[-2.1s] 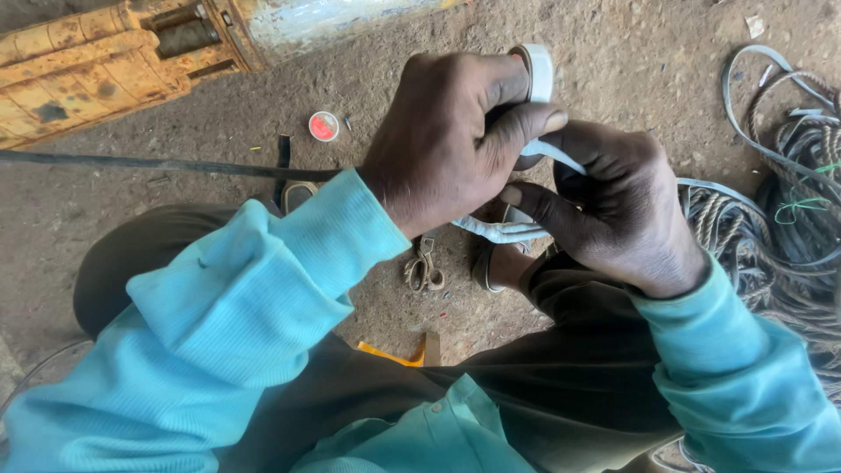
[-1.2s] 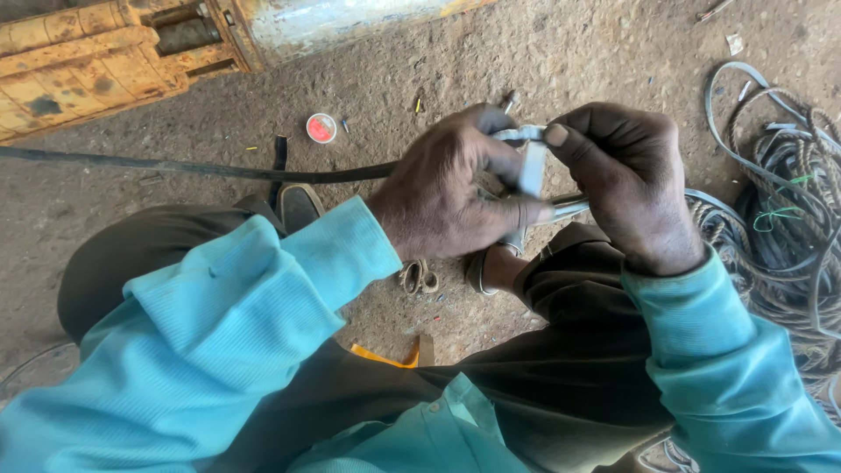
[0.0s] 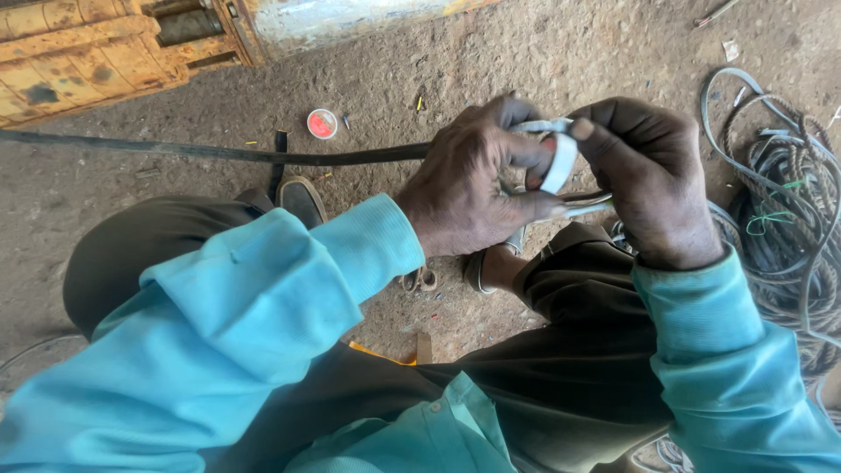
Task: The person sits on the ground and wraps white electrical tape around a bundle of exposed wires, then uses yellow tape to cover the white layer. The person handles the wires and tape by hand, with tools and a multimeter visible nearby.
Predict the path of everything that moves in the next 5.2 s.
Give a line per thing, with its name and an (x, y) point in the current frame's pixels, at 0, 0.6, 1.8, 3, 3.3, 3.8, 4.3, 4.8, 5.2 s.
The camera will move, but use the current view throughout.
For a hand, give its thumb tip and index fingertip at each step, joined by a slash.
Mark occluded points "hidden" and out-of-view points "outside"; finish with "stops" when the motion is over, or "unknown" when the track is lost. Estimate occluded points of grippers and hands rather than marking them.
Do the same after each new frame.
white electrical tape roll: (556, 163) (521, 151) (530, 171) (526, 165) (561, 149) (524, 148) (525, 158) (545, 165) (515, 95)
black cable with spliced, taped wires: (572, 177) (536, 177) (541, 179) (540, 177) (537, 194) (535, 170) (535, 178) (530, 188) (539, 187)
left hand: (556, 214)/(548, 183) (547, 97)/(524, 144) (518, 209)/(523, 182) (530, 126)/(497, 137) (574, 212)/(577, 152) (516, 95)/(524, 150) (515, 186)/(514, 114) (541, 209)/(546, 152) (547, 127)/(535, 114)
right hand: (583, 133)/(568, 134) (533, 129)/(551, 120) (547, 142)/(543, 137) (555, 124)/(559, 129) (586, 131)/(559, 138) (531, 130)/(548, 121) (545, 125)/(555, 126) (571, 126)/(547, 141) (522, 146)/(536, 134)

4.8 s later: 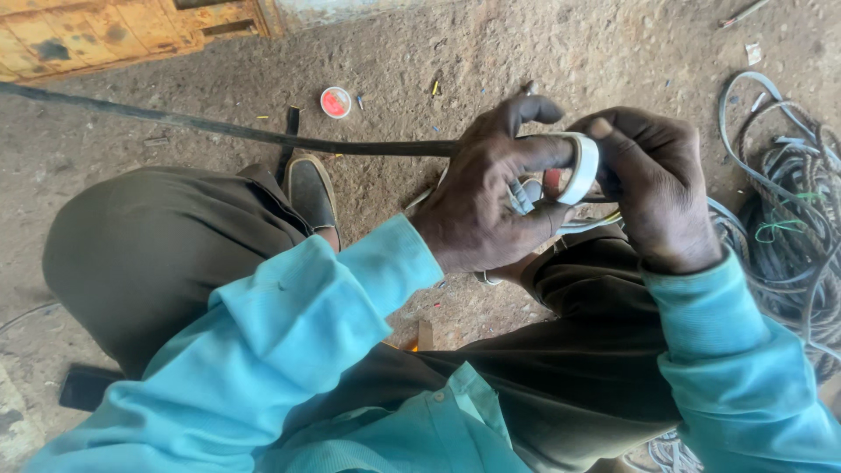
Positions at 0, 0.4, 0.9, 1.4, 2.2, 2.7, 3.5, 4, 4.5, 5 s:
white electrical tape roll: (573, 168) (551, 95) (560, 154) (556, 159) (540, 164) (550, 138) (585, 317) (535, 332) (511, 251) (504, 271)
black cable with spliced, taped wires: (552, 191) (565, 189) (559, 173) (572, 175) (559, 181) (557, 161) (555, 302) (522, 299) (529, 322) (500, 301)
left hand: (563, 212)/(577, 155) (582, 130)/(567, 117) (573, 199)/(540, 119) (570, 199)/(562, 170) (542, 118)/(527, 162) (574, 186)/(548, 153) (562, 349)/(580, 325) (542, 386)/(523, 349) (535, 291)/(534, 277) (491, 308)/(459, 294)
right hand: (600, 132)/(574, 144) (552, 147)/(567, 136) (584, 123)/(590, 126) (574, 129)/(574, 133) (558, 139)/(559, 136) (586, 111)/(583, 106) (603, 292)/(593, 278) (564, 304)/(550, 297) (539, 303)/(545, 289) (528, 270)/(533, 259)

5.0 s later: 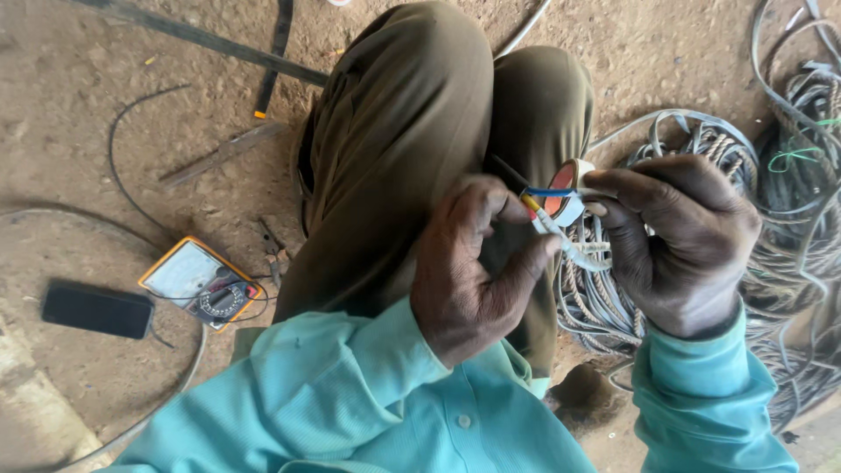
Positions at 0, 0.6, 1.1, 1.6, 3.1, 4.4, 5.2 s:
white electrical tape roll: (568, 192) (590, 226) (602, 171) (613, 127) (603, 183) (606, 212) (600, 195)
black cable with spliced, taped wires: (565, 226) (560, 216) (581, 240) (624, 219) (600, 239) (585, 216) (601, 204)
left hand: (560, 234)/(523, 214) (549, 239)/(532, 229) (613, 232)/(603, 154) (652, 149)/(624, 157) (615, 235)/(602, 164) (613, 264)/(625, 232) (613, 138)/(558, 173)
right hand: (599, 192)/(607, 179) (602, 181)/(594, 172) (620, 194)/(605, 172) (635, 190)/(648, 181) (623, 191)/(601, 170) (610, 176)/(602, 163) (607, 166)/(617, 162)

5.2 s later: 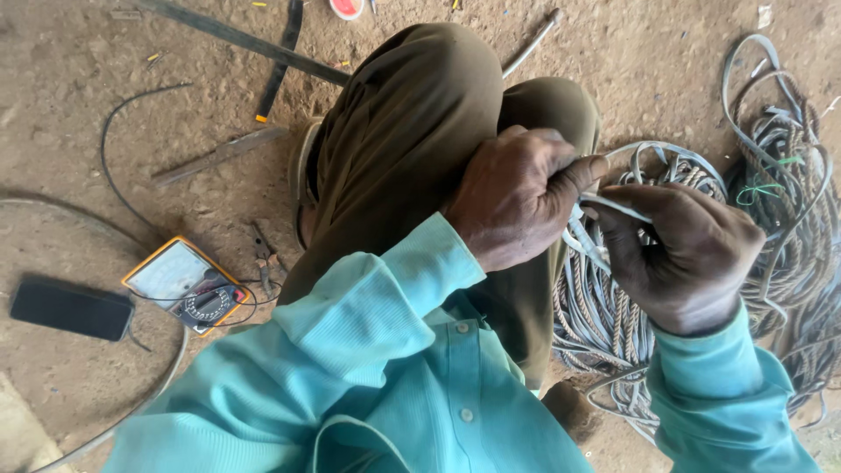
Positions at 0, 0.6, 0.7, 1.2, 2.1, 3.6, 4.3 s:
black cable with spliced, taped wires: (591, 226) (576, 234) (575, 236) (583, 261) (553, 258) (563, 263) (599, 257)
left hand: (604, 165)/(551, 194) (592, 262)/(596, 235) (606, 264)/(608, 235) (604, 302)/(590, 201) outside (280, 97)/(252, 68) (582, 213)/(599, 183)
right hand: (599, 192)/(608, 188) (590, 202)/(595, 183) (596, 206)/(598, 191) (610, 200)/(589, 188) (548, 250)/(557, 236) (575, 316)/(621, 272) (612, 307)/(646, 282)

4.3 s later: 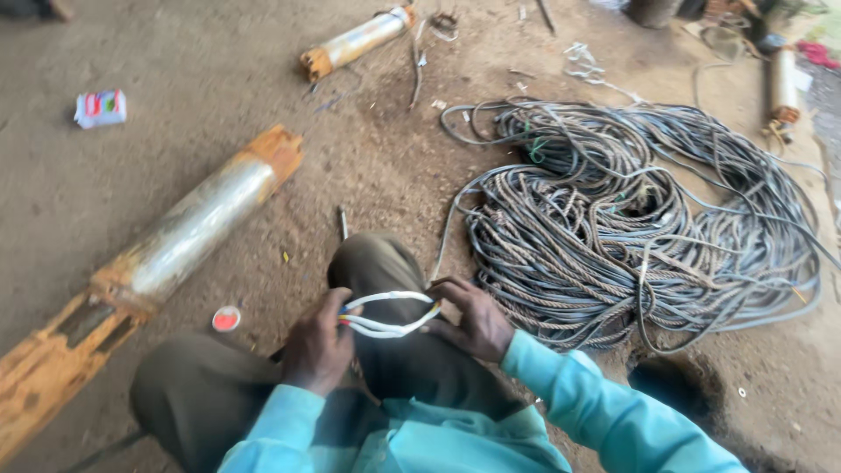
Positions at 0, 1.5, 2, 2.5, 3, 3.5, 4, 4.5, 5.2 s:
black cable with spliced, taped wires: (389, 315) (379, 305) (412, 312) (418, 297) (414, 300) (385, 295) (402, 300) (371, 351) (394, 333)
left hand: (354, 310)/(346, 289) (339, 312)/(342, 291) (361, 339)/(328, 289) (391, 328)/(365, 276) (375, 315)/(379, 304) (357, 314)/(344, 263) (360, 310)/(353, 335) (326, 347)/(317, 347) (367, 338)/(349, 338)
right hand: (424, 328)/(426, 294) (442, 262)/(419, 243) (489, 264)/(481, 267) (478, 257)/(462, 259) (472, 302)/(453, 278) (439, 277)/(427, 263) (434, 293)/(425, 276) (430, 354)/(414, 355) (440, 335)/(416, 308)

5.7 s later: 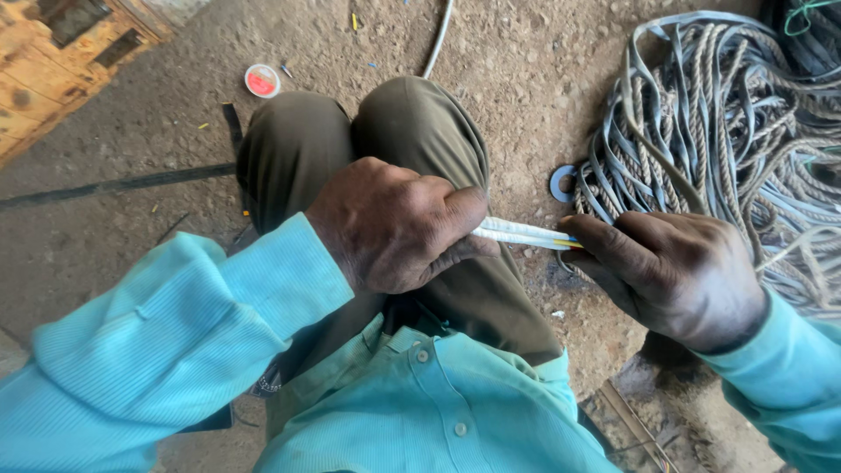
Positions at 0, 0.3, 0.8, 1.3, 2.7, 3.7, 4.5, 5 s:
black cable with spliced, taped wires: (516, 234) (514, 228) (527, 230) (528, 225) (513, 215) (524, 214) (531, 234) hidden
black tape strip with yellow backing: (234, 134) (234, 134) (234, 134) (234, 134) (234, 134) (234, 134) (234, 134) (196, 99)
left hand: (491, 255)/(452, 221) (490, 248)/(479, 200) (495, 257)/(484, 204) (490, 237)/(472, 213) (473, 200)/(480, 185) (465, 204)/(452, 192) (178, 135)/(172, 138) (231, 126)/(212, 121)
right hand: (574, 262)/(569, 216) (569, 255)/(569, 215) (588, 234)/(586, 214) (594, 227)/(589, 209) (600, 218)/(599, 189) (589, 221)/(597, 205) (611, 226)/(613, 210) unknown

